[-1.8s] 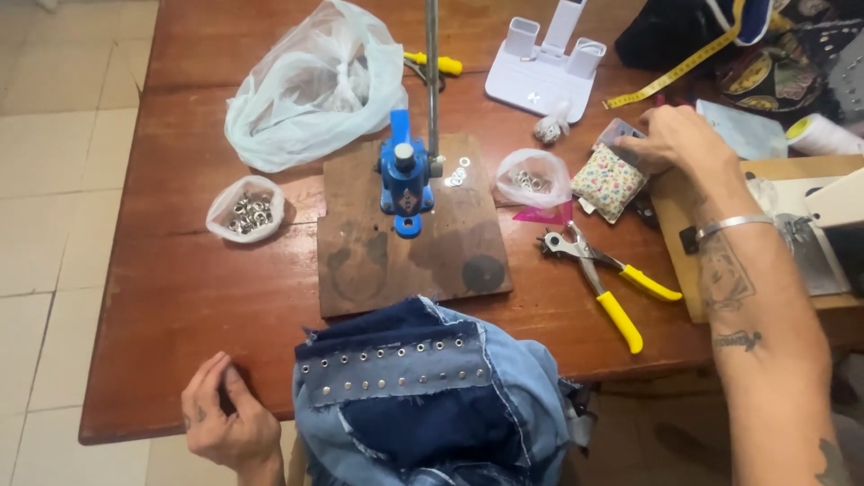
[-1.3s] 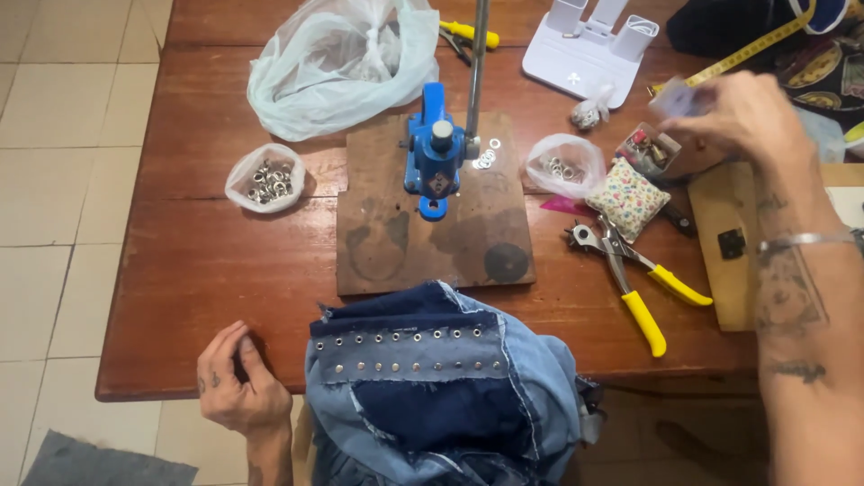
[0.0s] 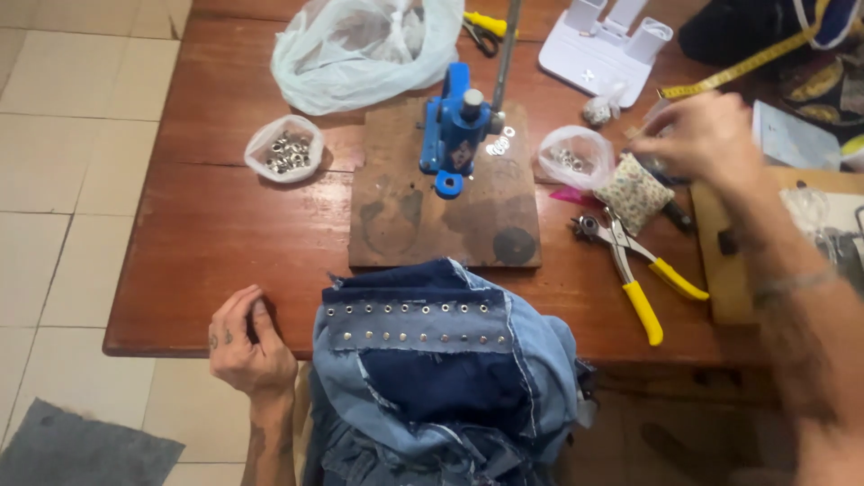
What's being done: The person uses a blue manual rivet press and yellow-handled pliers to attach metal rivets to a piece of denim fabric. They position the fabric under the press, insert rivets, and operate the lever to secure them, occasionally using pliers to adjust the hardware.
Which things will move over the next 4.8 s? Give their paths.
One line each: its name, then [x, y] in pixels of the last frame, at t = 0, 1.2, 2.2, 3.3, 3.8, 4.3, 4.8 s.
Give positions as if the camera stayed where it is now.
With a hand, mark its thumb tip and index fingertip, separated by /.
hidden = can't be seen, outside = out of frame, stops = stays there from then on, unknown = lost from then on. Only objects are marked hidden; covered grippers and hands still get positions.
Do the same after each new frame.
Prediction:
brass press die with stem: [632, 134] [491, 200] [491, 200] [491, 200] hidden hidden hidden
right hand: [626, 148]/[641, 138] [666, 139]/[672, 138] [645, 126]/[675, 134] [525, 183]/[523, 175] [446, 158]/[465, 154] [437, 169]/[459, 157] [449, 176]/[452, 179]

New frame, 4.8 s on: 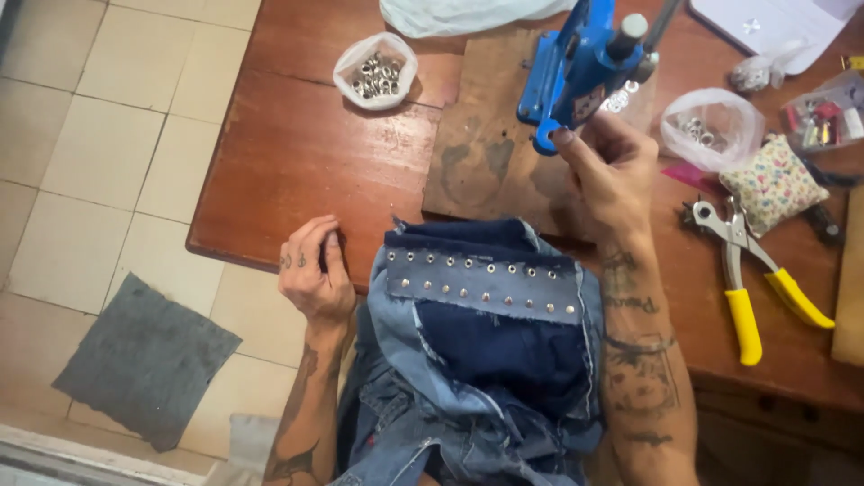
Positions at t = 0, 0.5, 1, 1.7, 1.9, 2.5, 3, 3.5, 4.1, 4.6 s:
right hand: [558, 130]/[560, 133] [544, 126]/[581, 142] [536, 126]/[584, 147] [538, 126]/[567, 121] [548, 122]/[573, 142] [542, 119]/[576, 123] [534, 121]/[566, 112] [545, 123]/[553, 110] [537, 128]/[564, 99] [549, 123]/[554, 126]

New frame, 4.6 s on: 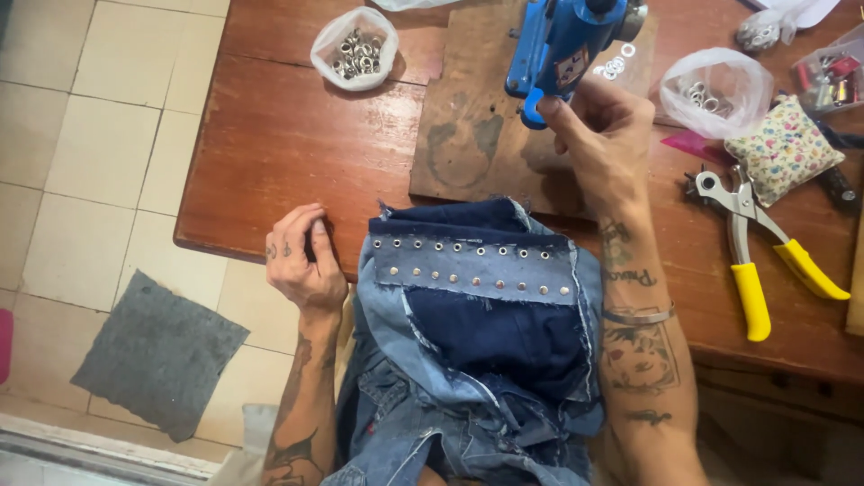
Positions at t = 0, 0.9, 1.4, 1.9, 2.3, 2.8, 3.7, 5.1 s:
small round brass press die: hidden hidden [647, 294] [562, 179] [593, 153] [578, 121] hidden hidden
left hand: [313, 221]/[323, 212] [321, 223]/[330, 216] [318, 227]/[328, 219] [322, 223]/[329, 218] [322, 224]/[328, 217] [321, 224]/[328, 217] [313, 214]/[319, 205] [452, 78]/[517, 78]
right hand: [537, 98]/[544, 101] outside [639, 319]/[625, 292] [555, 187]/[554, 160] [600, 162]/[589, 141] [573, 128]/[585, 110] [533, 97]/[604, 90] [530, 106]/[628, 41]

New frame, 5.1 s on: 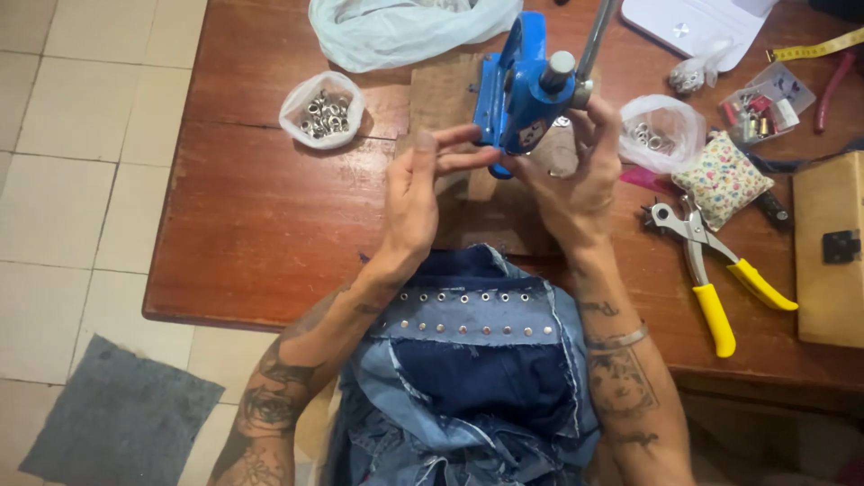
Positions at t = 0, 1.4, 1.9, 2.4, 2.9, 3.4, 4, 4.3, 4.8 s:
brass press die with stem: [549, 173] [549, 173] [549, 173] [549, 173] [549, 173] [549, 173] [549, 173] [549, 173] [560, 156]
left hand: [417, 133]/[477, 126] [433, 143]/[449, 74] [402, 123]/[450, 83] [398, 123]/[429, 73] [432, 133]/[462, 80] [397, 124]/[428, 75] [390, 118]/[428, 73] [174, 136]/[197, 102] [158, 151]/[181, 124]
right hand: [492, 150]/[573, 88] [499, 166]/[625, 65] [531, 143]/[649, 63] [547, 136]/[647, 73] [505, 151]/[610, 73] [546, 134]/[651, 72] [521, 146]/[604, 70] [556, 201]/[567, 151] [538, 169]/[559, 131]

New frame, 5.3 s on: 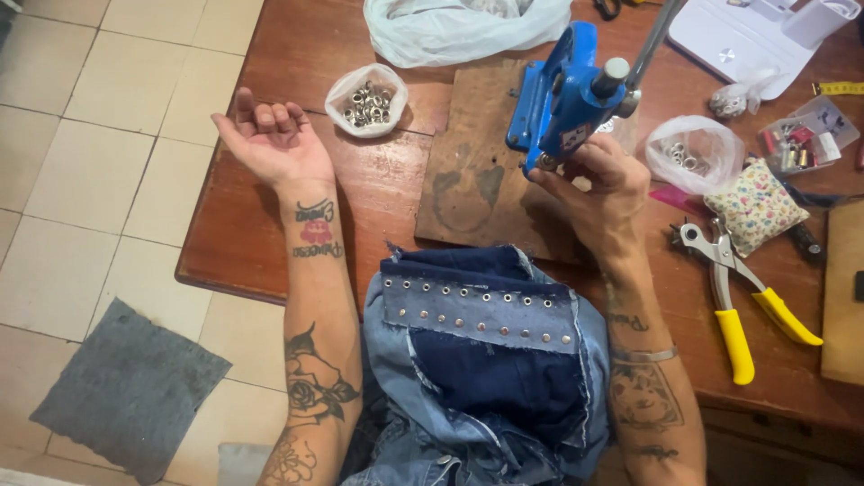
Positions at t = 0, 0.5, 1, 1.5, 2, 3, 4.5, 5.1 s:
yellow-handled hole punch pliers: [728, 269] [728, 269] [728, 269] [737, 273] [786, 434] [547, 422] [637, 468] [581, 397]
left hand: [215, 115]/[244, 94] [209, 117]/[239, 96] [339, 303]/[345, 301] [303, 322]/[308, 325] [483, 391]/[488, 372] [534, 408]/[531, 422] outside/[570, 474] [536, 392]/[510, 369]
right hand: [531, 169]/[550, 156] [565, 170]/[599, 148] [786, 336]/[798, 316] [711, 329]/[781, 301] [710, 431]/[692, 429] outside/[528, 467] [728, 482]/[629, 445] [656, 444]/[607, 407]

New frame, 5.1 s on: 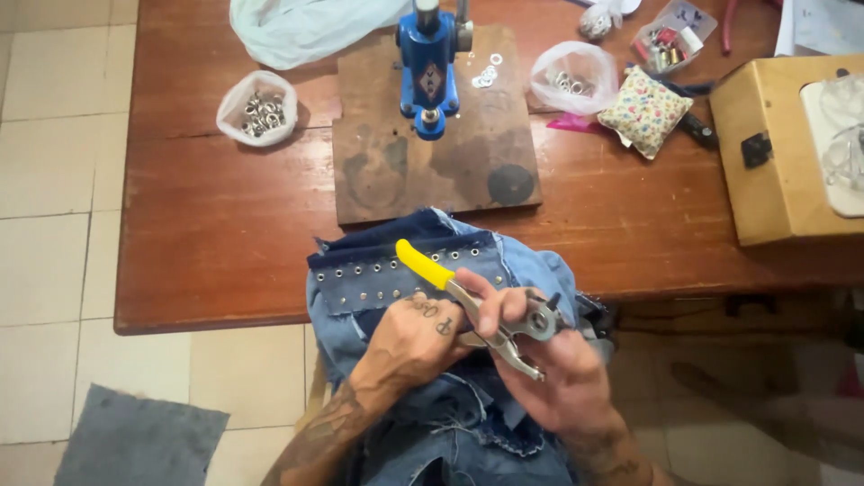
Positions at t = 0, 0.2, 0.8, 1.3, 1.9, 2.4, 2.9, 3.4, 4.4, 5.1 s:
yellow-handled hole punch pliers: [489, 321] [486, 327] [495, 306] [469, 309] [475, 297] [478, 301] [474, 292] [488, 269] [497, 273] [483, 282]
left hand: [478, 339]/[454, 328] [480, 355]/[453, 344] [492, 350]/[482, 351] [473, 341]/[471, 289] [477, 332]/[472, 338] [479, 336]/[486, 314] [475, 327]/[457, 341] [490, 304]/[466, 329] [498, 312]/[472, 331] [482, 324]/[459, 340]
right hand: [552, 339]/[508, 322] [532, 343]/[501, 306] [525, 296]/[519, 244] [494, 315]/[459, 271] [481, 296]/[477, 250] [495, 303]/[484, 271] [489, 289]/[483, 238] [511, 240]/[510, 192] [530, 252]/[523, 199] [492, 272]/[489, 228]

